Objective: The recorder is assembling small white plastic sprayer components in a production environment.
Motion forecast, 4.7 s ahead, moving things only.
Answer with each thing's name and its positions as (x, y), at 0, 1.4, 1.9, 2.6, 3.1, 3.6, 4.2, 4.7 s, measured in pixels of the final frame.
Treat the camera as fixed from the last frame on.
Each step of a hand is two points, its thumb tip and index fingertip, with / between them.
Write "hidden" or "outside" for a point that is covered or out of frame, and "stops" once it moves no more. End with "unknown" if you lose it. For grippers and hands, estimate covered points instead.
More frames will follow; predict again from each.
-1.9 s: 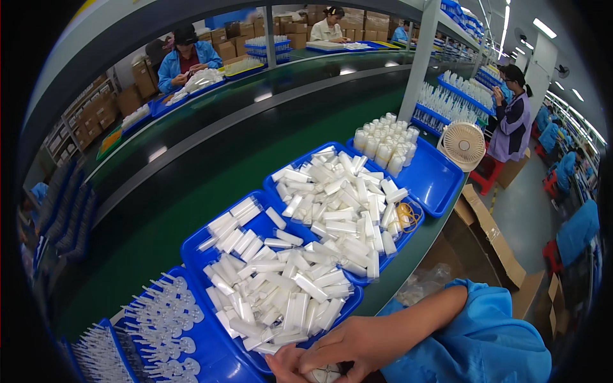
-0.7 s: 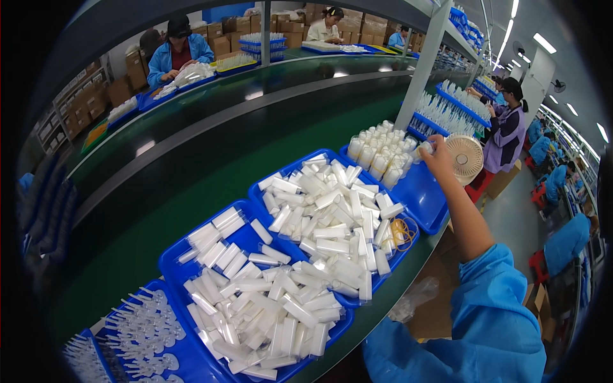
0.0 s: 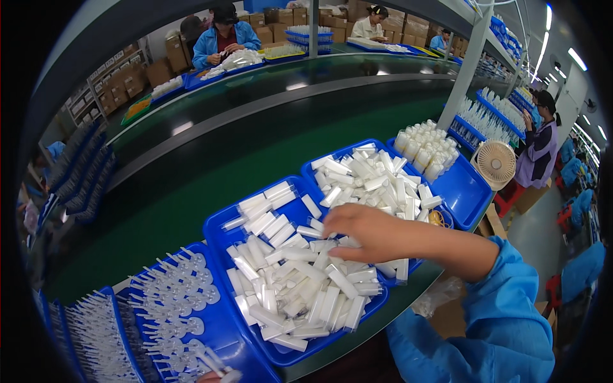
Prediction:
clear pronged sprayer base assembly: (222, 370) (325, 350) (332, 359) (309, 369) (287, 360) (299, 361) (311, 356) (325, 364)
white plastic tube: hidden (335, 289) (346, 309) (318, 337) (288, 334) (303, 335) (321, 334) (319, 334)
white plastic tube: hidden hidden hidden hidden hidden (282, 249) (307, 298) (324, 340)
left hand: outside/(217, 379) (321, 360)/(322, 353) (330, 366)/(332, 362) (309, 370)/(294, 369) (291, 363)/(275, 358) (299, 366)/(291, 360) (312, 361)/(311, 356) (322, 365)/(315, 363)
right hand: (335, 253)/(331, 237) (325, 282)/(321, 277) (334, 298)/(339, 295) (306, 330)/(307, 324) (269, 290)/(267, 280) (281, 259)/(270, 249) (302, 306)/(299, 297) (322, 347)/(319, 343)

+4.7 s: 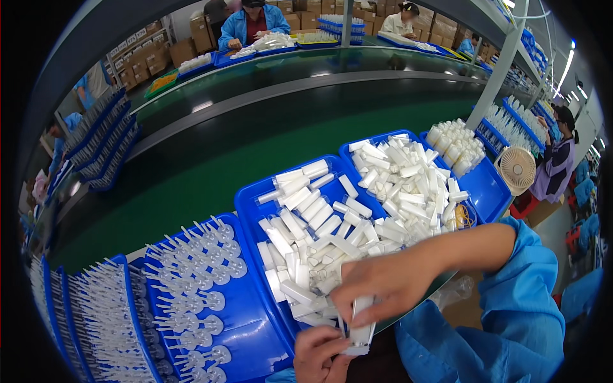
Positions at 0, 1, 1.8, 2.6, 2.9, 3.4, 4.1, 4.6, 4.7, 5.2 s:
clear pronged sprayer base assembly: (354, 346) (339, 340) (345, 342) (334, 366) (317, 350) (338, 344) (352, 343) (366, 349) (366, 353) (374, 353)
white plastic tube: hidden (330, 245) (346, 287) (309, 339) (311, 324) (318, 316) (333, 316) (347, 322) (347, 322) hidden
white plastic tube: hidden hidden hidden hidden hidden (316, 243) (360, 276) (376, 302) (378, 306) hidden
left hand: (351, 347)/(345, 345) (340, 343)/(337, 342) (346, 349)/(349, 349) (333, 356)/(317, 356) (319, 351)/(306, 346) (340, 353)/(332, 346) (347, 344)/(346, 343) (358, 353)/(357, 356) (361, 355)/(357, 352) (372, 359)/(310, 314)
right hand: (360, 326)/(356, 322) (326, 247)/(311, 245) (337, 285)/(339, 280) (327, 343)/(318, 342) (295, 251)/(278, 246) (326, 250)/(315, 243) (370, 289)/(354, 283) (372, 309)/(370, 305) (375, 314)/(373, 312) (376, 343)/(373, 335)

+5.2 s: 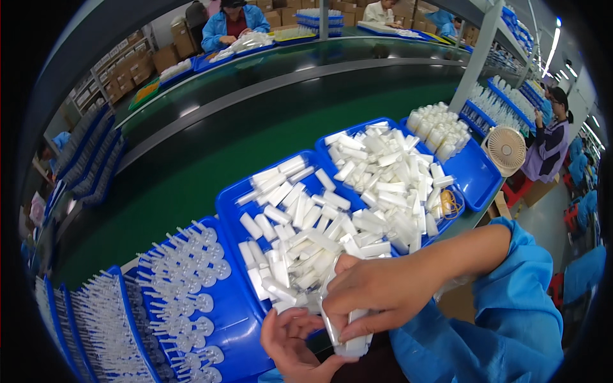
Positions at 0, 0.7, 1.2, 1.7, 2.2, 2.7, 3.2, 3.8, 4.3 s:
clear pronged sprayer base assembly: (351, 349) (355, 339) (349, 331) (341, 334) (337, 343) (335, 337) (306, 353) (381, 264) (472, 139)
yellow rubber band: hidden hidden hidden hidden (381, 303) (342, 315) (335, 329) (375, 263) hidden
left hand: (349, 356)/(285, 312) (387, 372)/(379, 345) (385, 340)/(373, 327) (375, 338)/(363, 334) (379, 354)/(364, 342) (357, 336)/(296, 301) (341, 334)/(233, 310) (315, 358)/(268, 338) (224, 375)/(211, 372)
right hand: (352, 340)/(350, 331) (445, 202)/(450, 192) (447, 210)/(447, 205) (449, 199)/(451, 196) (376, 292)/(378, 288) (426, 281)/(395, 322) (390, 302)/(347, 292) (395, 284)/(391, 256) (472, 132)/(480, 128)

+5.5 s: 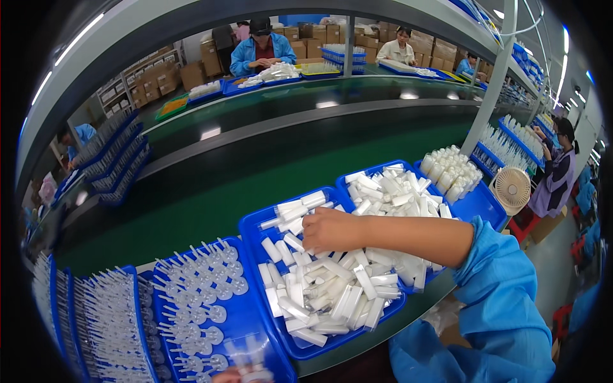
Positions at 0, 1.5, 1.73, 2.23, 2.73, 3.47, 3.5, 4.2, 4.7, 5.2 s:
clear pronged sprayer base assembly: (252, 366) (340, 344) (348, 355) (338, 367) (313, 359) (314, 349) (316, 348) (332, 350) (348, 355) (340, 350)
white plastic tube: hidden (349, 298) (361, 306) (345, 348) (316, 335) (325, 327) (327, 326) (346, 329) (362, 343) (351, 334)
white plastic tube: hidden hidden hidden hidden hidden (305, 239) (304, 241) (338, 301) (366, 314) (351, 323)
left hand: (251, 379)/(240, 376) (338, 352)/(336, 348) (342, 362)/(345, 362) (339, 365)/(329, 357) (317, 364)/(305, 355) (312, 352)/(309, 346) (312, 352)/(311, 346) (333, 354)/(335, 351) (344, 363)/(351, 362) (340, 354)/(330, 348)
right hand: (320, 253)/(310, 247) (349, 307)/(349, 296) (359, 315)/(357, 305) (342, 354)/(337, 341) (308, 233)/(301, 225) (311, 245)/(304, 240) (311, 247)/(303, 242) (342, 306)/(337, 302) (369, 319)/(360, 319) (360, 335)/(350, 316)

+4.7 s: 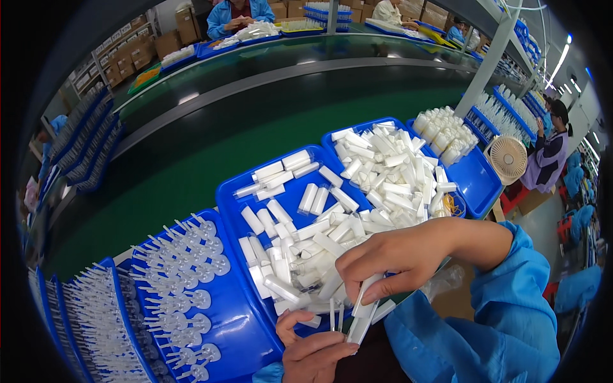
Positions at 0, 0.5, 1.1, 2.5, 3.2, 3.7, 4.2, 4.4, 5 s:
clear pronged sprayer base assembly: (347, 340) (338, 335) (333, 346) (357, 346) (325, 341) (334, 339) (346, 335) (353, 337) (364, 341)
white plastic tube: (361, 326) (349, 316) (342, 323) (371, 329) hidden hidden hidden hidden hidden
white plastic tube: (366, 296) (348, 306) (330, 316) hidden hidden hidden hidden hidden hidden
white plastic tube: (383, 311) (383, 311) (383, 318) (366, 298) hidden hidden hidden hidden hidden
white plastic tube: hidden hidden hidden hidden (310, 230) (310, 250) (337, 276) (349, 280) (362, 293)
left hand: (342, 348)/(351, 347) (338, 339)/(326, 332) (332, 350)/(327, 347) (342, 355)/(356, 355) (322, 344)/(312, 341) (328, 343)/(330, 338) (341, 343)/(347, 339) (347, 346)/(355, 344) (356, 352)/(368, 350)
right hand: (370, 303)/(360, 302) (360, 320)/(348, 299) (389, 317)/(377, 310) (364, 294)/(359, 290) (310, 233)/(297, 216) (298, 249)/(274, 219) (338, 278)/(331, 268) (344, 268)/(343, 269) (356, 287)/(352, 282)

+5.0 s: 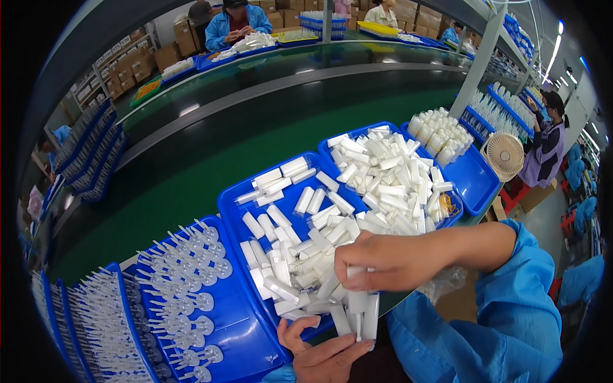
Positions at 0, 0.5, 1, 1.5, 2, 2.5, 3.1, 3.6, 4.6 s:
clear pronged sprayer base assembly: (362, 339) (356, 339) (341, 345) (343, 343) (324, 329) (292, 343) (311, 339) (340, 345) (455, 164)
white plastic tube: (357, 290) (356, 318) hidden hidden hidden hidden hidden hidden hidden
yellow rubber band: hidden hidden hidden hidden (395, 235) (330, 311) (344, 354) hidden hidden
left hand: (355, 350)/(365, 347) (355, 347)/(292, 321) (374, 366)/(367, 341) (376, 355)/(364, 344) (359, 324)/(344, 313) (325, 364)/(316, 346) (333, 337)/(251, 291) (353, 345)/(334, 329) (221, 368)/(206, 358)
right hand: (351, 284)/(347, 280) (352, 321)/(347, 316) (405, 278)/(397, 268) (444, 207)/(448, 205) (407, 228)/(408, 225) (333, 316)/(333, 306) outside (359, 363)/(338, 348) (452, 167)/(459, 153)

